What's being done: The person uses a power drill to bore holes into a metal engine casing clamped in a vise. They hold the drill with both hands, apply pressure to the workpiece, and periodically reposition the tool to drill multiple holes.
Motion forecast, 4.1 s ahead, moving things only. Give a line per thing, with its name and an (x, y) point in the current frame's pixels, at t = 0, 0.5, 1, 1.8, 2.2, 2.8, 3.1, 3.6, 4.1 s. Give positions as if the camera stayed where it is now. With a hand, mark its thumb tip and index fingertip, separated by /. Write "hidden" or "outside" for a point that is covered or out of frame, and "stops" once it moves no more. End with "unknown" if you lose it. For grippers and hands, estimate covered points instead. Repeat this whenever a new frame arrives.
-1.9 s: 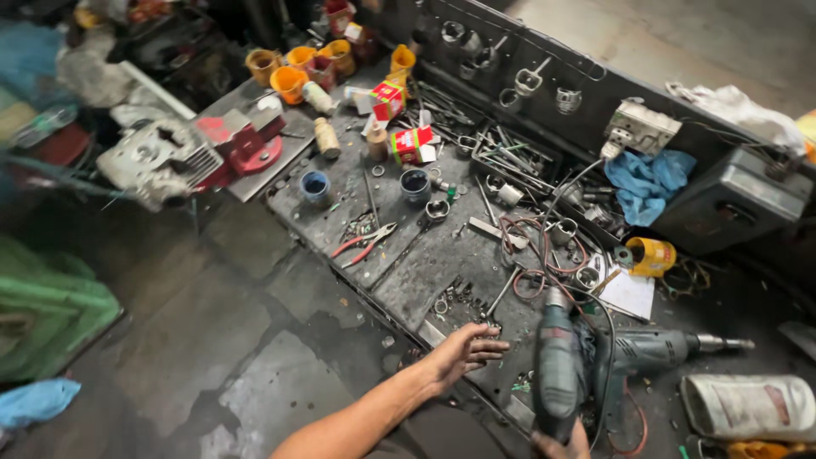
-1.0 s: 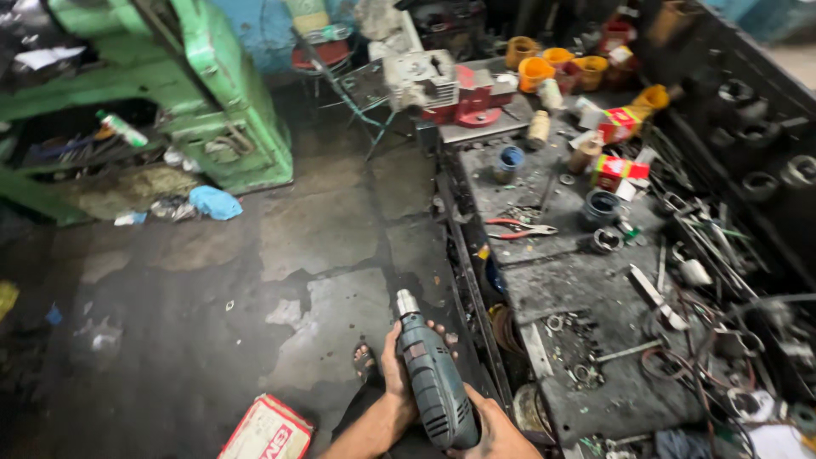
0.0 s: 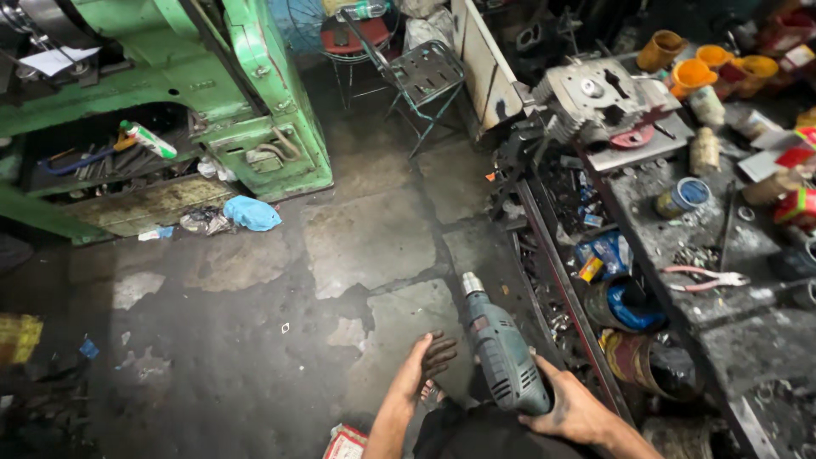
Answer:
grey-green corded power drill: (502, 351) (460, 282) (436, 220) (451, 184) (433, 168) (443, 160) (457, 175) (457, 174) (454, 154)
left hand: (426, 335)/(443, 332) (423, 281)/(438, 279) (415, 203)/(437, 212) (447, 159)/(457, 176) (445, 145)/(452, 167) (464, 136)/(471, 145) (464, 155)/(475, 158) (460, 153)/(470, 162) (458, 128)/(463, 142)
right hand: (523, 420)/(520, 348) (476, 330)/(472, 285) (466, 261)/(459, 215) (439, 215)/(471, 185) (407, 191)/(452, 180) (416, 188)/(436, 194) (440, 205)/(439, 205) (432, 188)/(446, 185) (428, 160)/(442, 165)

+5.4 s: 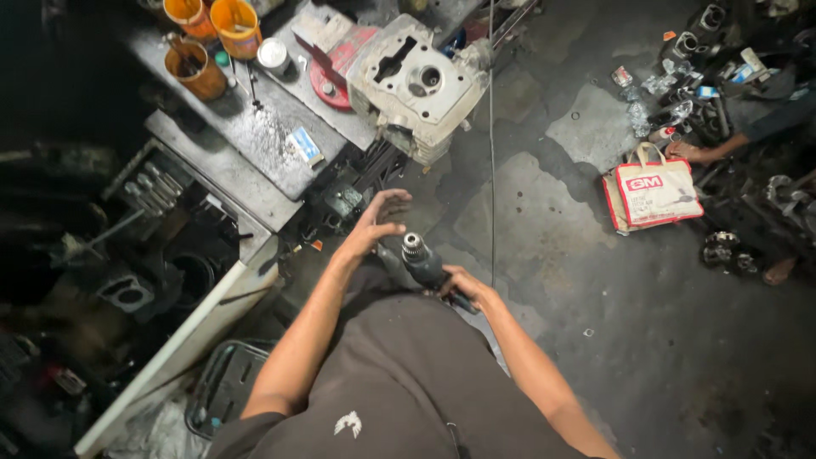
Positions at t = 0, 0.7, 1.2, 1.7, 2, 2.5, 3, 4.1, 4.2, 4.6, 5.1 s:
grey-green corded power drill: (423, 264) (412, 252) (414, 254) (417, 247) (414, 246) (414, 241) (412, 242) (413, 238) stops
left hand: (403, 230)/(406, 193) (405, 211)/(408, 204) (399, 210)/(398, 202) (428, 208)/(422, 205) (431, 211)/(418, 198) (432, 205)/(421, 196) (429, 201)/(417, 203) (430, 177)/(423, 196) (429, 176)/(425, 196) (410, 153)/(420, 159) (407, 146)/(418, 159)
right hand: (440, 292)/(427, 276) (416, 284)/(411, 269) (420, 285)/(417, 270) (416, 274)/(413, 261) (403, 273)/(414, 261) (410, 267)/(411, 260) (415, 269)/(410, 258) (417, 265)/(413, 252) (417, 266)/(412, 252) (420, 264)/(416, 248) (422, 264)/(419, 249)

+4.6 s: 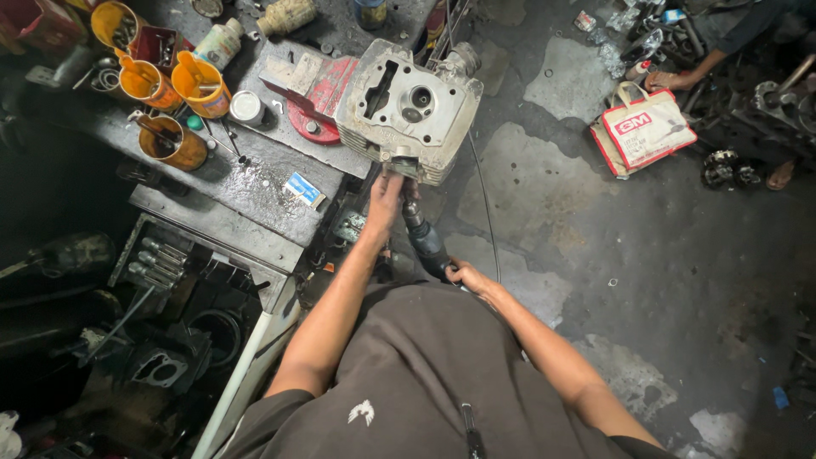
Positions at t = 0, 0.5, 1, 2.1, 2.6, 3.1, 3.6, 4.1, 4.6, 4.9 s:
grey-green corded power drill: (427, 246) (429, 247) (429, 247) (431, 245) (433, 250) (435, 253) (434, 253) (440, 259) (440, 264) (438, 267)
left hand: (402, 168)/(413, 171) (397, 162)/(412, 171) (402, 167)/(411, 179) (411, 179)/(409, 170) (413, 183)/(416, 179) (413, 187)/(419, 184) (416, 192)/(420, 187) (417, 179)/(439, 190) (428, 187)/(434, 199) (431, 194)/(436, 206)
right hand: (438, 271)/(429, 255) (440, 270)/(432, 255) (441, 272)/(431, 256) (445, 270)/(436, 256) (448, 274)/(442, 262) (448, 276)/(436, 265) (447, 278)/(444, 262) (450, 283)/(448, 267) (446, 289)/(450, 273) (444, 292)/(444, 278)

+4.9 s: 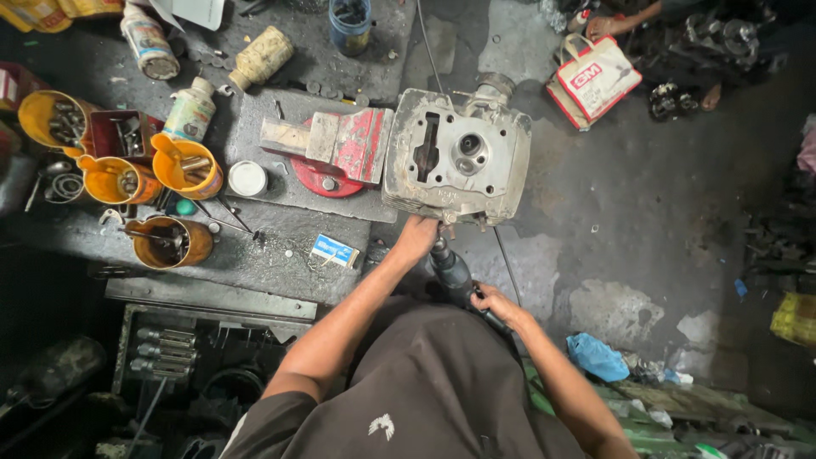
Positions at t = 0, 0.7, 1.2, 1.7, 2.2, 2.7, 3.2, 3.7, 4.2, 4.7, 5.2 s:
left hand: (440, 209)/(446, 220) (426, 208)/(425, 201) (455, 265)/(443, 237) (443, 253)/(431, 231) (442, 252)/(428, 234) (436, 255)/(420, 241) (434, 255)/(417, 240) (431, 256)/(417, 241) (438, 257)/(415, 239) (441, 251)/(418, 232) (421, 206)/(414, 195)
right hand: (468, 297)/(460, 281) (465, 291)/(451, 276) (466, 289)/(451, 275) (459, 280)/(448, 272) (460, 283)/(445, 271) (462, 286)/(448, 274) (463, 286)/(446, 275) (464, 286)/(449, 274) (460, 290)/(447, 278) (468, 292)/(445, 292) (461, 291)/(443, 282)

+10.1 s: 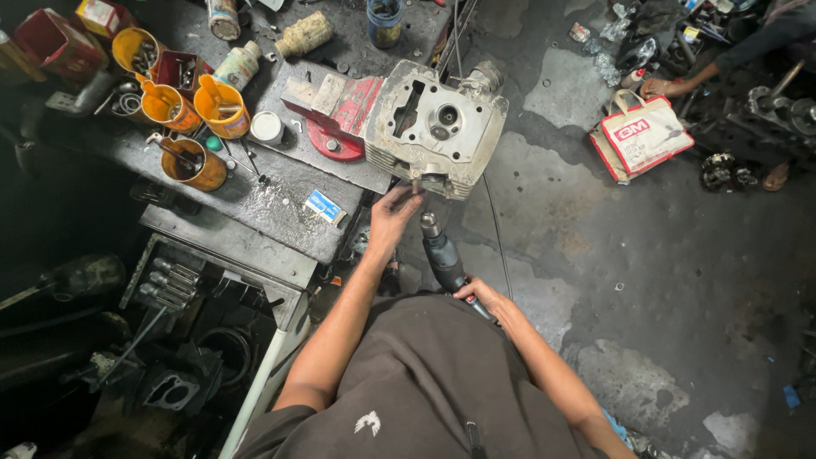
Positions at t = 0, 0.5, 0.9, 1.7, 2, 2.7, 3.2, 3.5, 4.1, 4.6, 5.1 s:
left hand: (421, 198)/(419, 187) (421, 199)/(418, 186) (422, 197)/(419, 185) (426, 198)/(421, 187) (429, 197)/(425, 188) (429, 198)/(426, 184) (421, 189)/(421, 176) (424, 189)/(420, 174) (424, 195)/(412, 176) (450, 238)/(432, 233) (445, 242)/(427, 240)
right hand: (452, 291)/(443, 279) (452, 291)/(443, 279) (451, 290)/(443, 277) (453, 290)/(442, 277) (454, 291)/(442, 277) (453, 290)/(445, 276) (455, 290)/(445, 275) (454, 290)/(444, 276) (456, 289)/(445, 276) (450, 291)/(444, 285) (451, 269)/(436, 277)

